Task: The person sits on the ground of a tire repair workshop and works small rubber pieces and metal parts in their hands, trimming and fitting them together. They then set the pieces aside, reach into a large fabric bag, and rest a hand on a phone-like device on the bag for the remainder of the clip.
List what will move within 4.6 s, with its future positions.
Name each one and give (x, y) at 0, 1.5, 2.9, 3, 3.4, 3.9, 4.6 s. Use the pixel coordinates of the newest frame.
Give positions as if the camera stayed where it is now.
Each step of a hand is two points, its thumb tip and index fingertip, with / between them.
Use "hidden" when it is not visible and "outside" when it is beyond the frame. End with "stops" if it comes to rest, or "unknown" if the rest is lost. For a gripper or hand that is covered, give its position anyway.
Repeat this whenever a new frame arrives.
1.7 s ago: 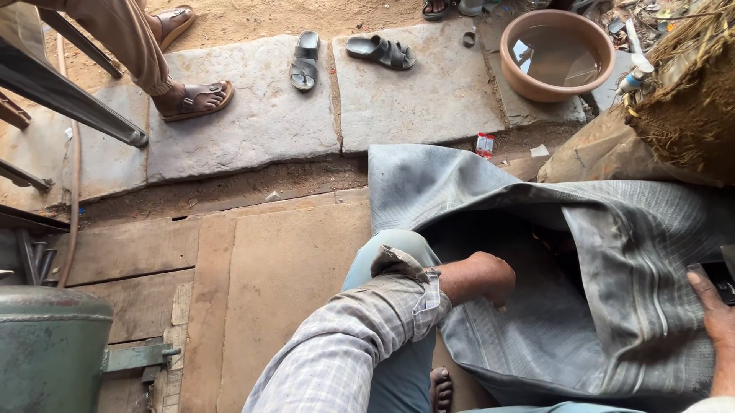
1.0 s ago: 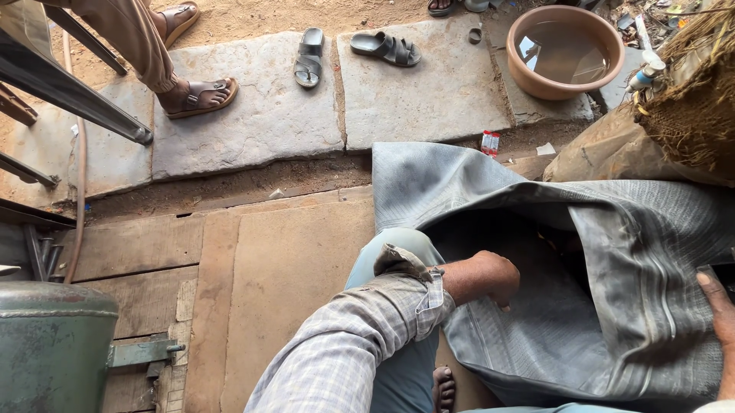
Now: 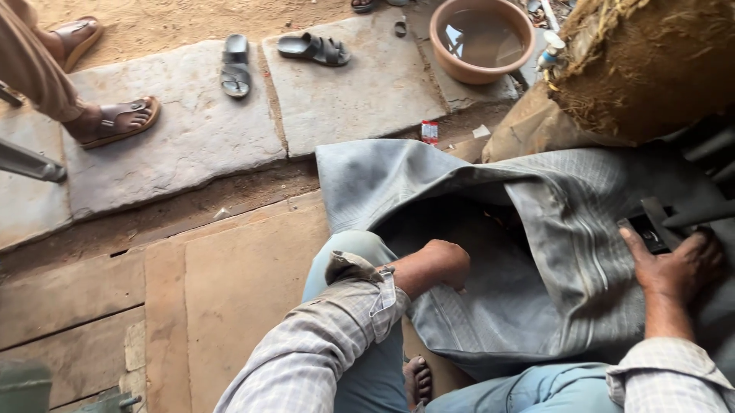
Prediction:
left hand: (461, 293)/(451, 280) (467, 287)/(469, 254) (464, 283)/(462, 253) stops
right hand: (623, 241)/(698, 239) (619, 231)/(677, 227) (625, 223)/(677, 218) (625, 223)/(677, 218) (625, 223)/(677, 218) (677, 230)/(728, 226) (720, 265)/(729, 245)

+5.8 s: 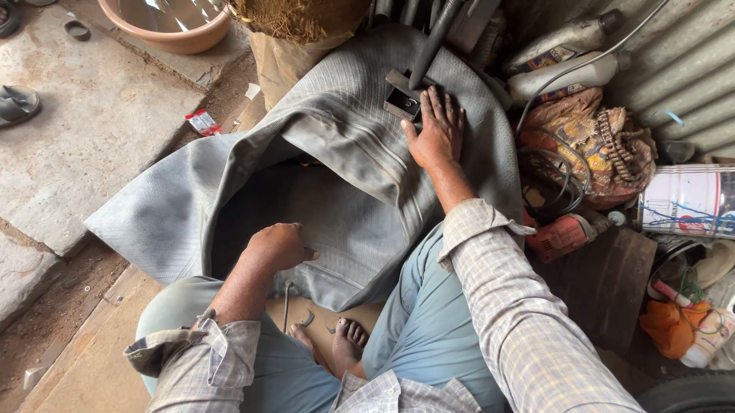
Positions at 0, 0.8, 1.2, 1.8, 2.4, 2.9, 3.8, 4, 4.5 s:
right hand: (402, 123)/(425, 90) (402, 121)/(424, 90) (403, 120)/(426, 87) (391, 118)/(443, 71) (390, 115)/(442, 73) (391, 115)/(441, 75) (394, 111)/(434, 80) (393, 113)/(434, 80) (398, 113)/(428, 84)

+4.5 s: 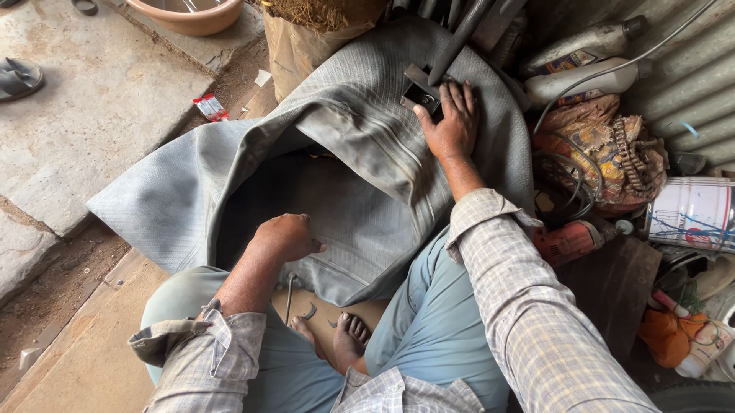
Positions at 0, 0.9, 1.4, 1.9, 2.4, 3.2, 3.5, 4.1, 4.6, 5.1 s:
right hand: (413, 107)/(445, 80) (411, 108)/(455, 74) (405, 113)/(467, 72) (409, 114)/(462, 58) (408, 112)/(457, 58) (408, 111)/(454, 58) (409, 110)/(454, 58) (422, 93)/(467, 56) (445, 105)/(457, 108) (431, 124)/(460, 99)

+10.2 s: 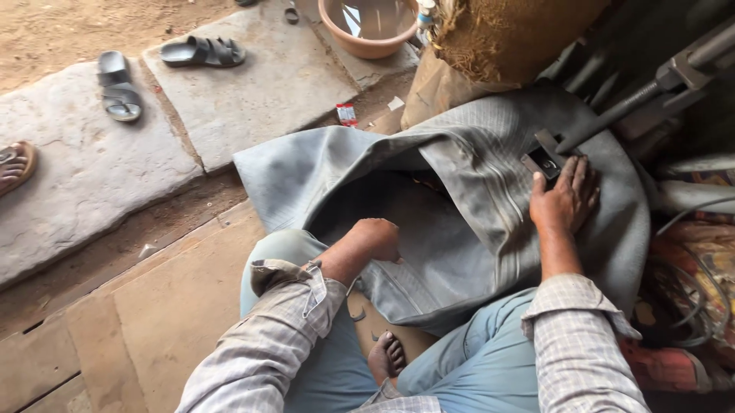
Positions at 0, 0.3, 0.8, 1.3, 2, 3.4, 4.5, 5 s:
right hand: (535, 174)/(577, 155) (543, 159)/(605, 144) (547, 173)/(602, 158) (550, 180)/(615, 167) (533, 188)/(586, 170) (535, 178)/(588, 164) (528, 181)/(577, 165) (544, 187)/(590, 177)

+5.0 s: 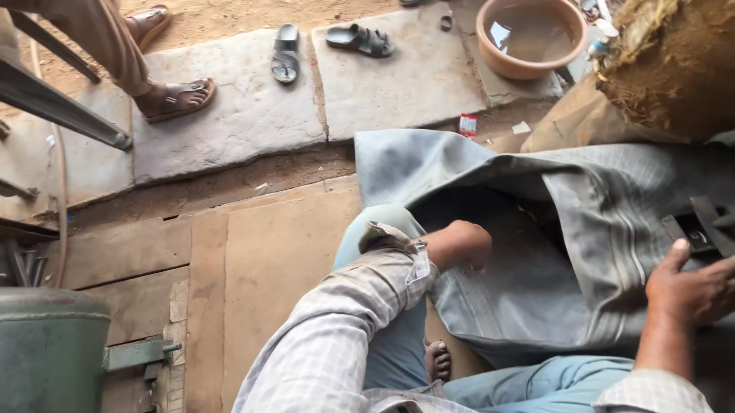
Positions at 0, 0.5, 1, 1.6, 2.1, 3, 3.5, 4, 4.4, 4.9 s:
left hand: (478, 273)/(474, 263) (476, 277)/(465, 266) (479, 279)/(470, 265) (477, 279)/(467, 265) (477, 281)/(467, 266) (474, 281)/(466, 265) (469, 280)/(461, 260) (466, 277)/(463, 250) stops
right hand: (671, 247)/outside (653, 257)/(706, 257) (657, 254)/(720, 253) (670, 247)/outside (660, 252)/(726, 245) (670, 249)/(713, 241) (668, 245)/(712, 236) (663, 246)/(708, 236) (662, 242)/outside (661, 240)/outside

